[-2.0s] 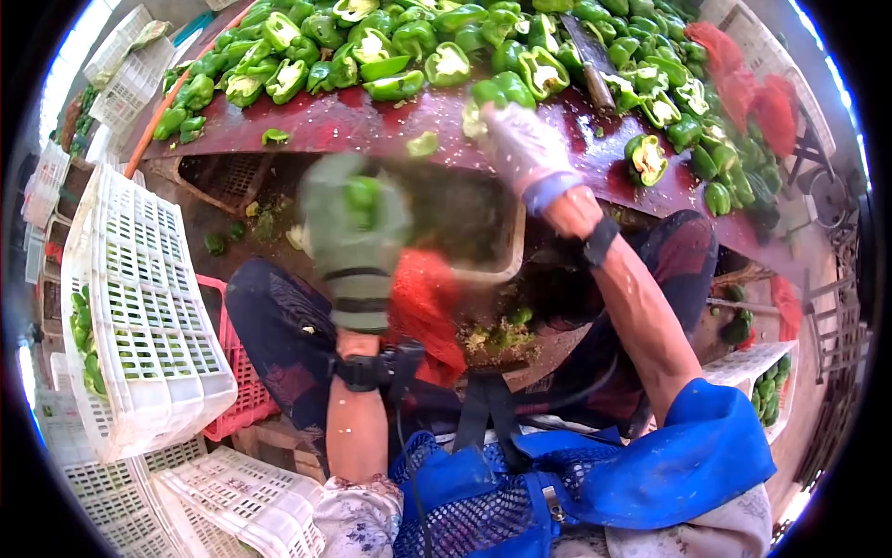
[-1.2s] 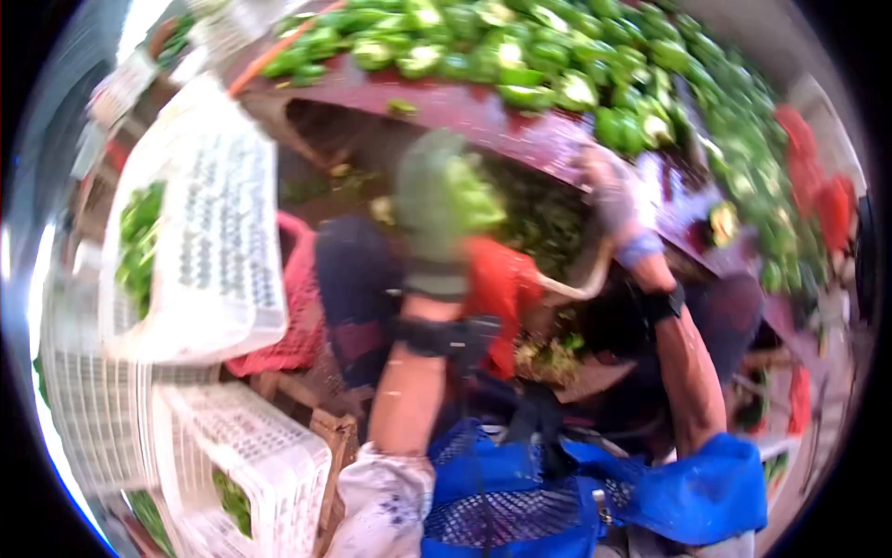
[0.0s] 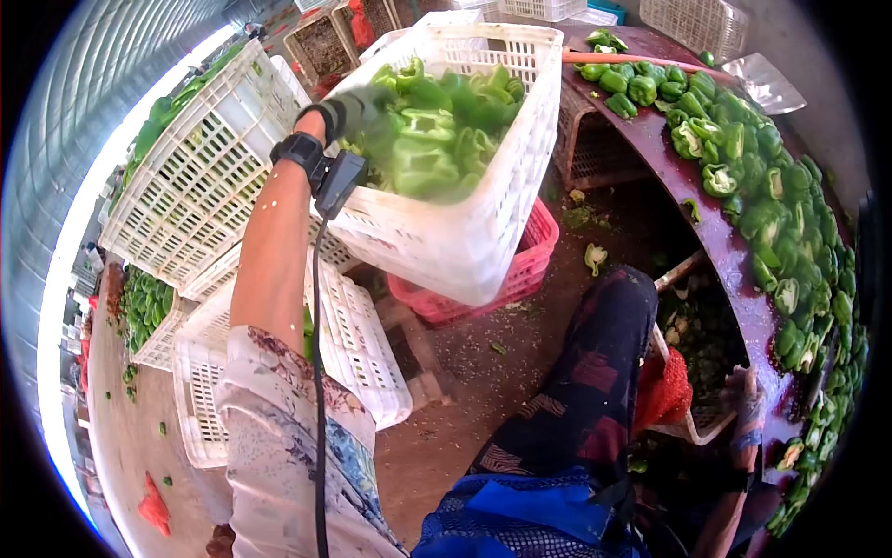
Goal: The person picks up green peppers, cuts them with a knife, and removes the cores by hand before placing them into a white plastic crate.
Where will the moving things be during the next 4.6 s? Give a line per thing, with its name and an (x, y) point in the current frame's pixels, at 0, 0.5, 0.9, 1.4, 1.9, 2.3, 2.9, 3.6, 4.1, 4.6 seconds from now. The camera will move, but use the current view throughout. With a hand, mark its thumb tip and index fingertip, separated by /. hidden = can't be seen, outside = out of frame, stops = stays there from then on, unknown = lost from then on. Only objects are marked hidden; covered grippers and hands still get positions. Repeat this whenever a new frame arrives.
cleaver with wooden handle: (825, 373) (825, 373) (825, 373) (825, 373) (825, 373) (830, 373) (827, 366) (726, 367) (785, 334) (757, 335)
green pepper half: hidden (383, 78) (645, 283) (738, 351) (753, 367) (745, 361) (765, 374) (777, 352) (768, 363) (739, 282)
left hand: (380, 129)/(395, 97) (377, 68)/(386, 58) (659, 223)/(687, 238) (719, 347)/(731, 345) (732, 368)/(741, 355) (744, 351)/(750, 336) (762, 371)/(771, 347) (740, 377)/(753, 359) (757, 370)/(765, 357) (727, 306)/(729, 266)
right hand: (753, 367)/(735, 372) (753, 357)/(736, 363) (664, 328)/(669, 254) (765, 365)/(733, 342) (756, 400)/(756, 352) (811, 394)/(816, 391) (827, 386)/(830, 386) (773, 430)/(794, 401) (796, 407)/(812, 383) (787, 416)/(809, 385)

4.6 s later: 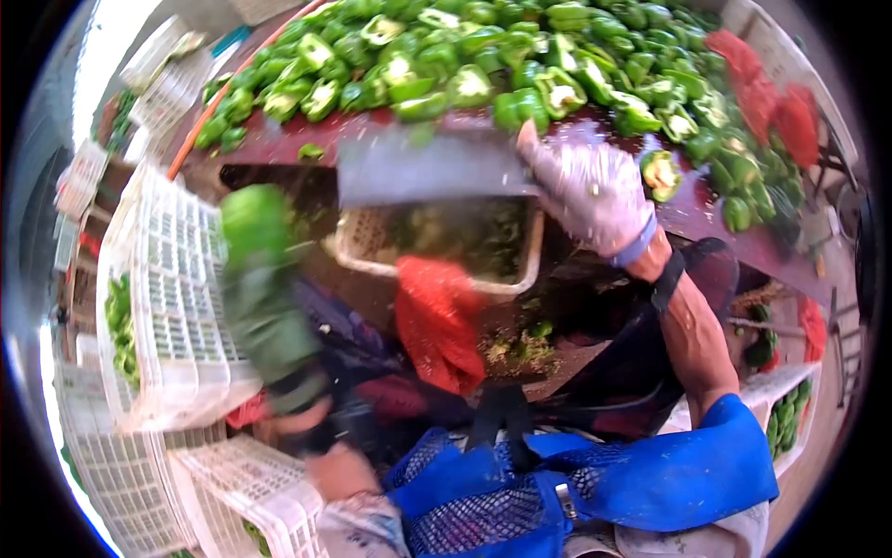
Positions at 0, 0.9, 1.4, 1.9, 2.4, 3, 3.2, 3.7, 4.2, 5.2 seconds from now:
cleaver with wooden handle: (439, 165) (666, 94) (666, 94) (666, 94) (666, 94) (666, 94) (666, 94) (666, 94) (666, 94) (664, 86)
green pepper half: (560, 92) (573, 118) (531, 200) (479, 263) (440, 243) (464, 256) (452, 242) (471, 200) (480, 206) (455, 202)
left hand: (254, 262)/(236, 231) (491, 192)/(495, 179) (533, 162)/(537, 157) (485, 226)/(494, 210) (408, 207)/(443, 190) (459, 218)/(474, 196) (418, 209)/(445, 194) (426, 202)/(460, 190) (432, 206)/(464, 194) (429, 212)/(443, 188)
right hand: (555, 181)/(527, 131) (577, 135)/(576, 115) (539, 209)/(529, 190) (483, 257)/(483, 255) (500, 179)/(499, 139) (462, 250)/(467, 250) (478, 221)/(474, 208) (496, 194)/(486, 168) (494, 200)/(483, 161) (648, 130)/(659, 115)

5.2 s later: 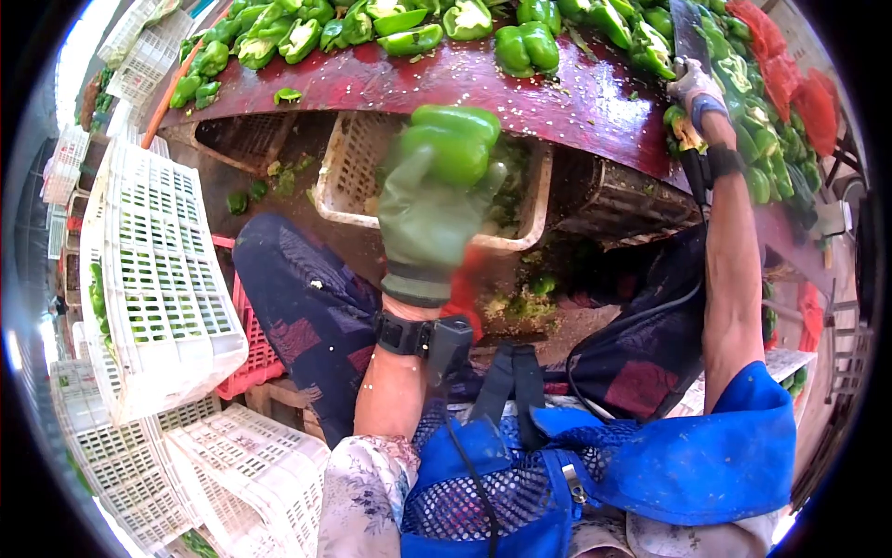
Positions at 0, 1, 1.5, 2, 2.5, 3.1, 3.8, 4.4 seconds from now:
cleaver with wooden handle: (689, 39) (425, 184) (433, 209) (658, 10) (663, 47) stops
green pepper half: (452, 142) (430, 115) (431, 128) (246, 153) hidden hidden hidden hidden
lobed green pepper half: (527, 49) (527, 49) (527, 49) (527, 49) (512, 46) (472, 134) (433, 132) (452, 192)
left hand: (420, 154)/(437, 125) (401, 181)/(411, 133) (374, 215)/(393, 162) (249, 174)/(233, 132) (118, 213)/(111, 192) (392, 114)/(466, 102) (393, 143)/(424, 119) (417, 160)/(437, 148)
right hand: (669, 82)/(681, 69) (588, 156)/(582, 140) (564, 188)/(549, 155) (654, 48)/(661, 72) (519, 77)/(507, 29) (488, 108)/(465, 118) (453, 194)/(425, 140) (467, 224)/(428, 137)

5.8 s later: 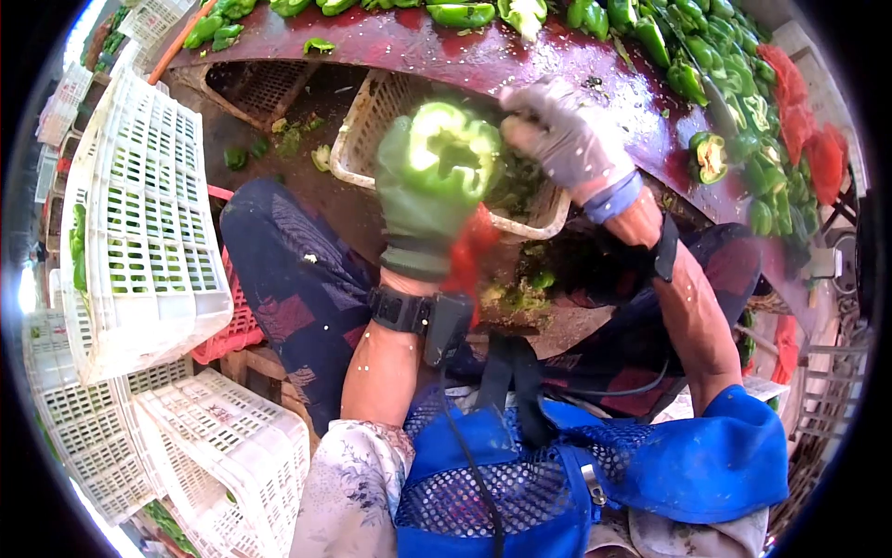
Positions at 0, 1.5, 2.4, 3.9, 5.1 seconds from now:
lobed green pepper half: (450, 151) (488, 146) (521, 170) (410, 139) hidden
green pepper half with orange inside: (708, 156) (708, 156) (708, 156) (708, 156) (528, 138)
pale pepper core: (523, 95) (531, 56) stops
left hand: (418, 122)/(436, 114) (435, 133)/(459, 101) (476, 155)/(476, 125) (351, 119)/(421, 99) (547, 155)/(559, 121)
right hand: (511, 121)/(512, 108) (512, 118)/(494, 115) (515, 163)/(492, 120) (567, 159)/(562, 91) (628, 152)/(587, 105)

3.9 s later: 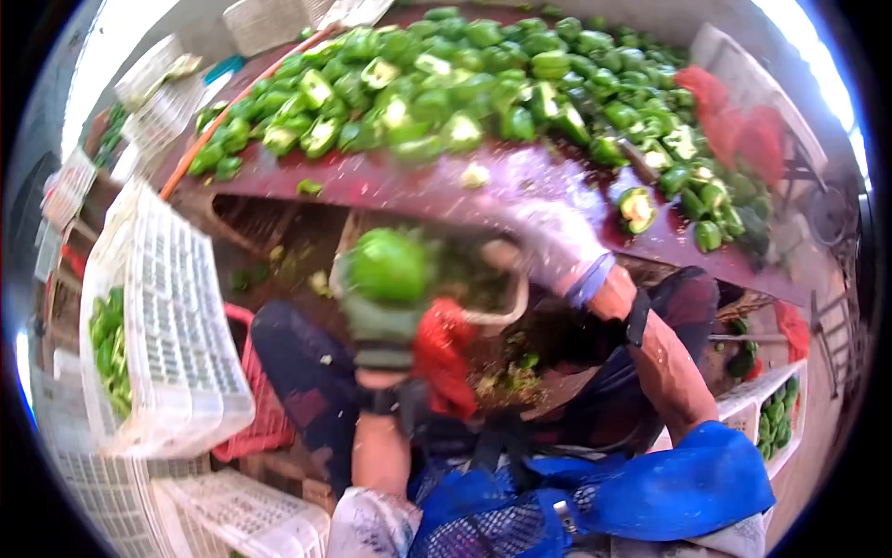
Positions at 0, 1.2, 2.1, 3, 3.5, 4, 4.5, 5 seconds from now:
green pepper half with orange inside: (637, 209) (482, 244) (459, 263) (493, 241) (489, 253) (461, 266) (492, 306) hidden
pale pepper core: (474, 176) (474, 176) (474, 176) (474, 176) (474, 176) (474, 176) (474, 176) (465, 200)
left hand: (348, 254)/(392, 235) (477, 260)/(484, 233) (452, 272)/(427, 243) (423, 266)/(440, 239) (442, 277)/(446, 247) (479, 300)/(430, 248) (466, 314)/(445, 269) (436, 293)/(428, 274)
right hand: (497, 257)/(485, 210) (533, 241)/(503, 215) (467, 295)/(463, 218) (532, 233)/(486, 231) (515, 228)/(472, 241) (463, 302)/(452, 246) (465, 281)/(460, 290) (456, 196)/(457, 193)

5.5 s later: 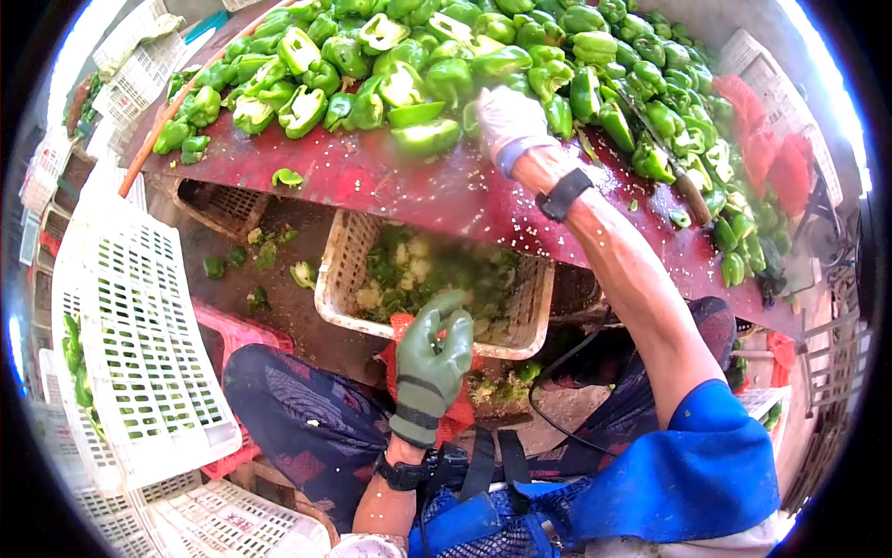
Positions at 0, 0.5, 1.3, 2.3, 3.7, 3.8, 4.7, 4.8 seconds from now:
green pepper half: (477, 117) (517, 214) (496, 283) (491, 335) (458, 309) (470, 299) (426, 328) (376, 325)
left hand: (462, 320)/(458, 297) (491, 178)/(488, 169) (493, 260)/(516, 241) (501, 324)/(503, 292) (427, 280)/(451, 256) (440, 278)/(452, 254) (386, 291)/(435, 280) (299, 301)/(341, 277)
right hand: (488, 114)/(493, 122) (544, 198)/(548, 169) (512, 283)/(496, 256) (500, 350)/(507, 333) (473, 346)/(466, 297) (478, 328)/(479, 266) (440, 336)/(448, 273) (448, 228)/(458, 204)

